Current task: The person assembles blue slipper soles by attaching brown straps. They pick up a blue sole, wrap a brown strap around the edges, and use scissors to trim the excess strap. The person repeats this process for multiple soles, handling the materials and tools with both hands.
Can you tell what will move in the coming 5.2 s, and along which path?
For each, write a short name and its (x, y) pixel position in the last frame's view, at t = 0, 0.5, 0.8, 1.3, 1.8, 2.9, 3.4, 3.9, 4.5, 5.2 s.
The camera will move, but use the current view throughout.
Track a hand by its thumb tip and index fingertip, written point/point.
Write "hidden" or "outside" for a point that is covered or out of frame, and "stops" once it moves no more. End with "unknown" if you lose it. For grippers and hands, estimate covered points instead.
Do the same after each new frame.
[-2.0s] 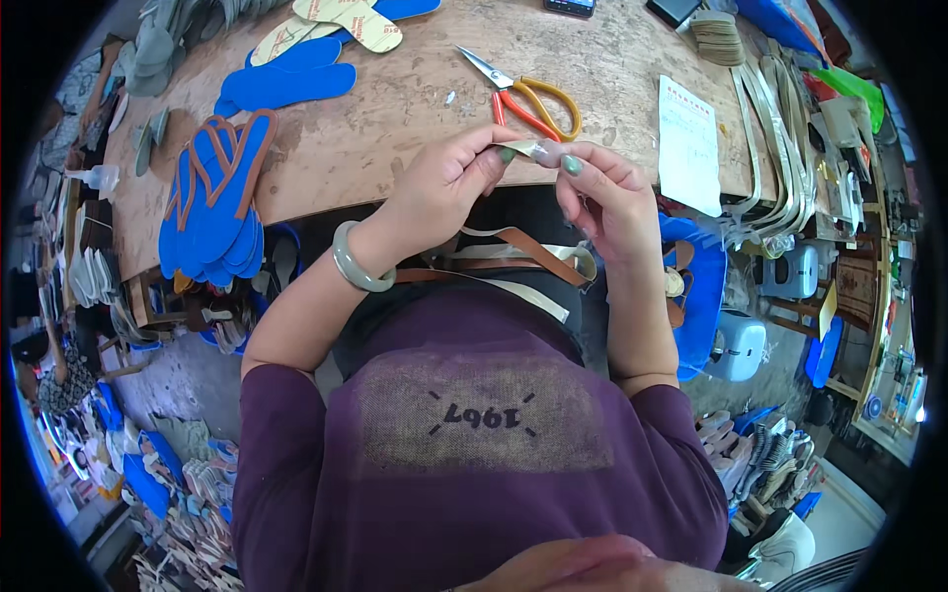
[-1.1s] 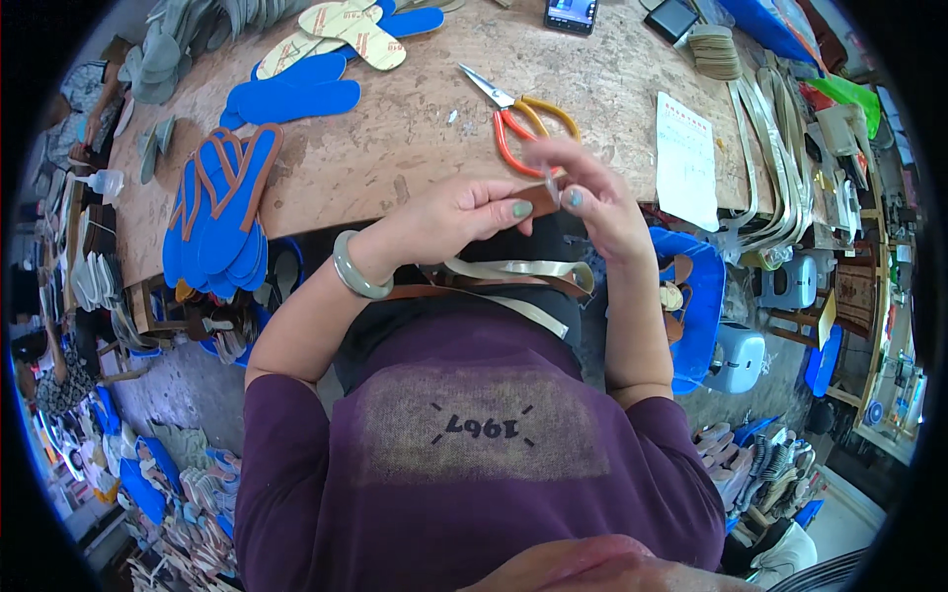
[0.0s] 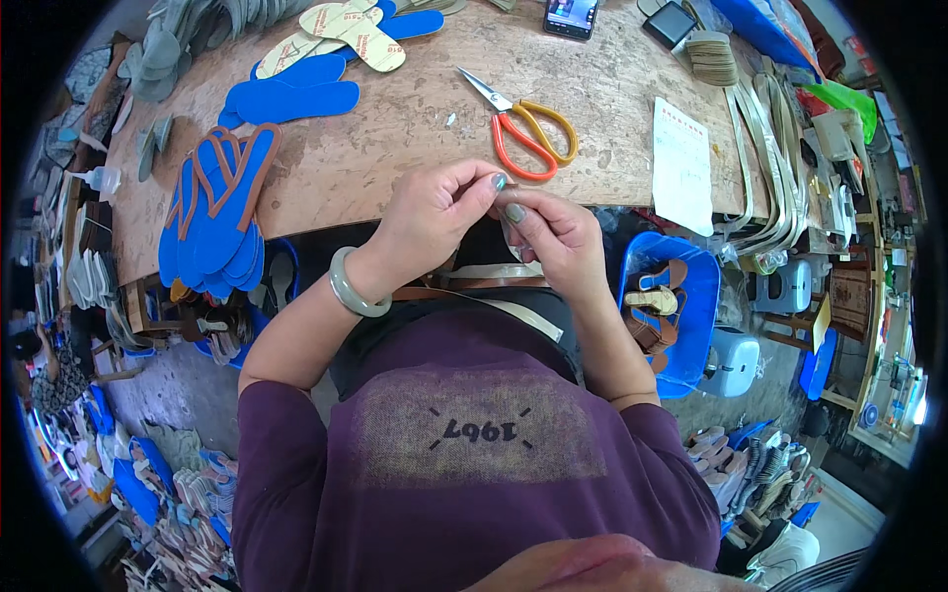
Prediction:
brown strap with beige underside: (496, 271) (483, 127) (470, 99) (480, 114) (472, 121) (483, 169) (477, 190) (431, 161) (449, 146) (518, 190)
clear plastic backing film: (515, 237) (514, 190) (524, 196) (555, 230) (568, 244) (602, 311) (595, 339) (518, 217) (539, 227) (574, 245)
left hand: (493, 183)/(500, 188) (456, 79)/(470, 92) (405, 11)/(423, 14) outside outside outside outside/(288, 10) (267, 17)/(273, 19) (533, 245)/(547, 215) (482, 154)/(448, 150)
right hand: (516, 212)/(496, 197) (526, 213)/(507, 206) (538, 228)/(521, 221) (577, 263)/(568, 257) (600, 293)/(596, 289) (656, 384)/(656, 386) (653, 402)/(652, 406) (514, 236)/(548, 196) (523, 296)/(524, 277) (593, 262)/(583, 279)

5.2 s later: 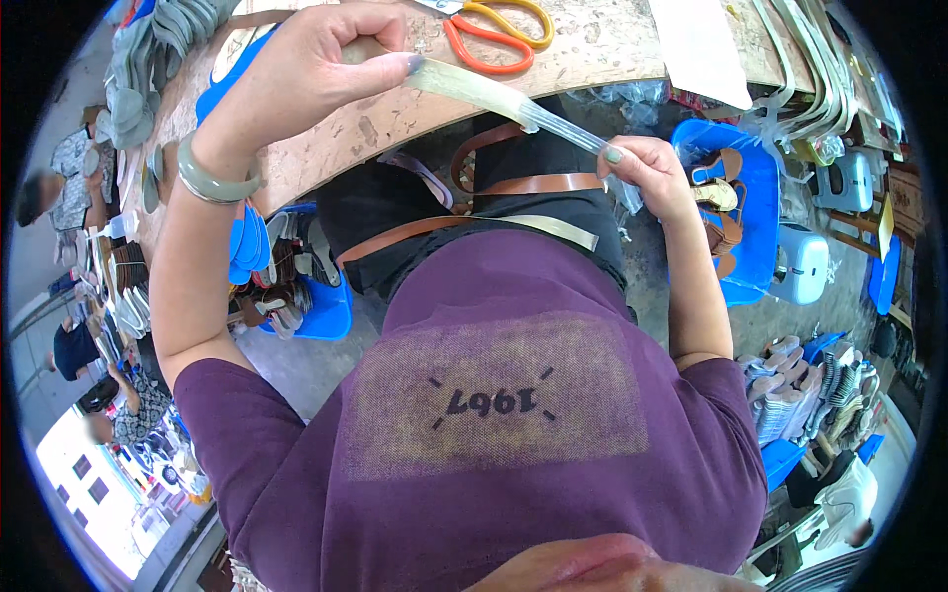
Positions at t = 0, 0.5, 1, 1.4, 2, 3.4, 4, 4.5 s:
brown strap with beige underside: (467, 87) (432, 51) (427, 43) (393, 148) (477, 81) (285, 234) (433, 106) (361, 154)
clear plastic backing film: (581, 138) (583, 136) (597, 148) (645, 245) (676, 325) hidden hidden hidden
left hand: (406, 64)/(369, 74) (324, 12)/(302, 25) outside/(250, 6) outside/(206, 19) (311, 67)/(303, 65) (118, 297)/(114, 274) (378, 165)/(380, 114) (357, 156)/(356, 140)
right hand: (607, 153)/(604, 176) (615, 159)/(612, 177) (628, 172)/(622, 186) (641, 188)/(634, 201) (606, 338)/(609, 339) (582, 218)/(557, 162) (388, 154)/(381, 145) (374, 174)/(357, 134)

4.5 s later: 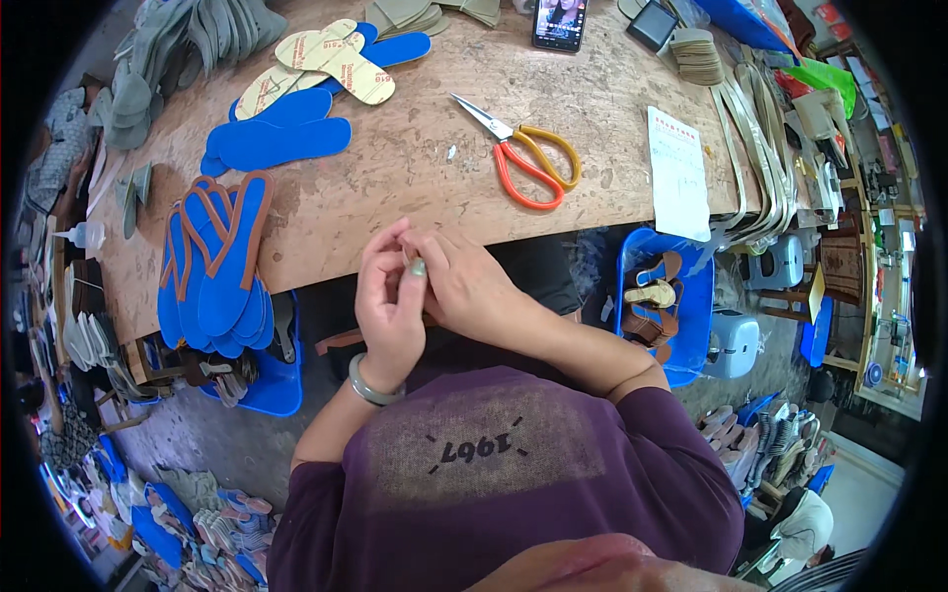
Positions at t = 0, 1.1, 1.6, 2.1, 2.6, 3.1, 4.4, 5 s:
brown strap with beige underside: (410, 262) (445, 260) (464, 297) (490, 332) (482, 320) (500, 325) (467, 244) (483, 238)
scissors with orange and yellow handles: (515, 141) (543, 318) (524, 331) (507, 163) (492, 136) stops
blue slipper sole: (286, 144) (286, 144) (286, 144) (286, 144) (271, 141) (332, 278) (411, 236) (421, 224)
left hand: (412, 265)/(408, 246) (438, 278)/(450, 278) (455, 307)/(465, 306) (453, 315)/(465, 308) (369, 306)/(372, 281) (303, 279)/(335, 218) (395, 217)/(414, 196) (399, 212)/(410, 188)
right hand: (416, 283)/(409, 240) (558, 368)/(529, 302) (522, 383)/(517, 316) (522, 183)/(513, 151) (316, 143)/(324, 112) (413, 290)/(396, 260) (465, 206)/(457, 193) (486, 205)/(478, 192)

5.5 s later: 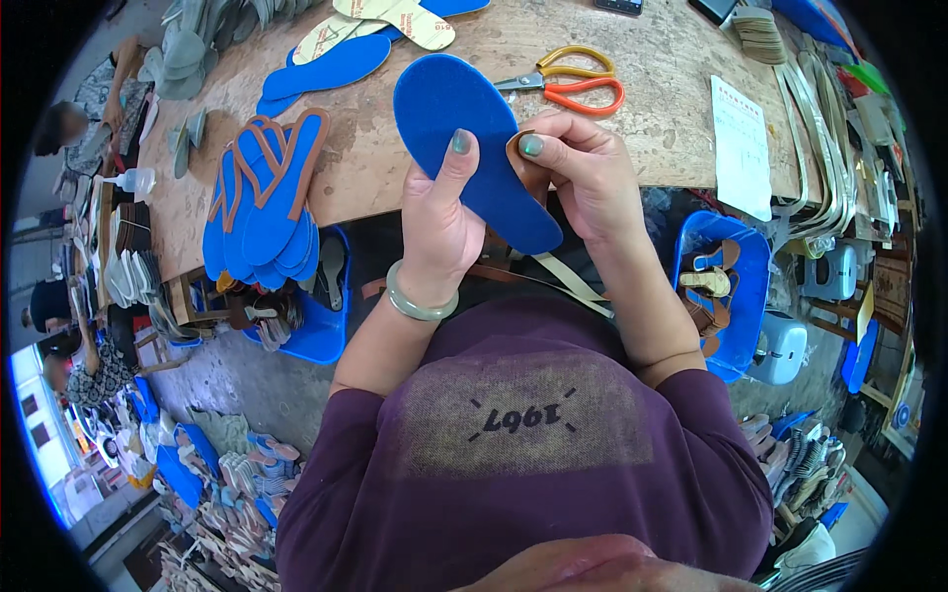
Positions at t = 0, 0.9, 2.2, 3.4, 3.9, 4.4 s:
brown strap with beige underside: (530, 175) (501, 161) (479, 160) (464, 162) (447, 175) (481, 164)
blue slipper sole: (474, 152) (462, 161) (450, 154) (377, 137) (383, 142) (434, 158)
left hand: (457, 134)/(474, 117) (443, 124)/(483, 104) (443, 143)/(465, 121) (410, 131)/(432, 103) (407, 147)/(420, 124) (472, 225)/(458, 182)
right hand: (532, 140)/(526, 130) (496, 142)/(481, 141) (483, 188)/(481, 180) (507, 164)/(500, 143) (476, 197)/(475, 181) (499, 174)/(497, 162)

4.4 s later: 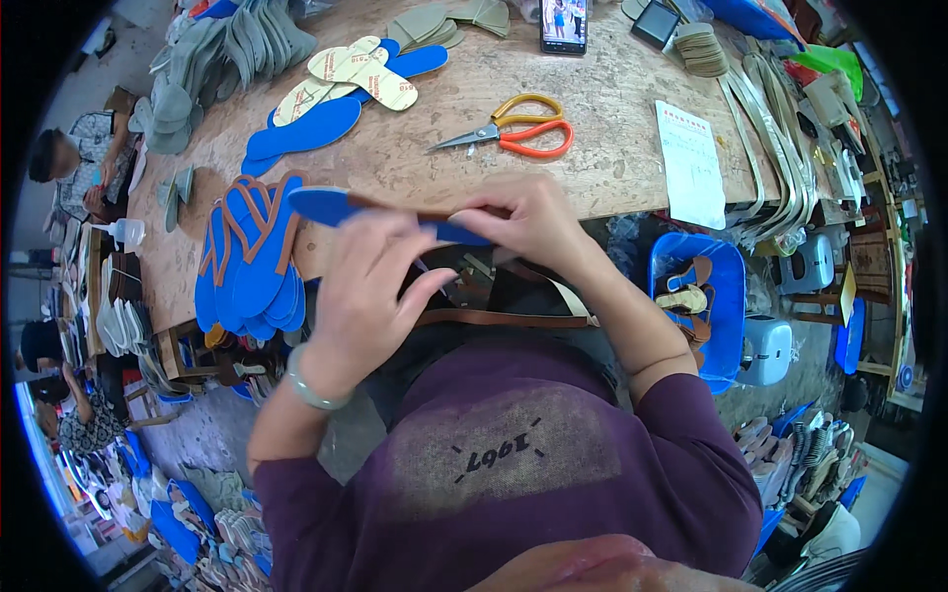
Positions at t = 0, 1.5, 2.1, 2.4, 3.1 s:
brown strap with beige underside: (441, 216) (461, 175) (454, 177) (426, 174) (365, 188)
blue slipper sole: (397, 215) (436, 253) (422, 254) (412, 250) (403, 253)
left hand: (438, 271)/(422, 234) (441, 194)/(463, 194) (425, 200)/(451, 198) (387, 189)/(426, 183) (377, 195)/(373, 179)
right hand: (458, 223)/(456, 212) (459, 152)/(459, 123) (448, 152)/(446, 121) (441, 171)/(436, 145) (408, 217)/(403, 216)

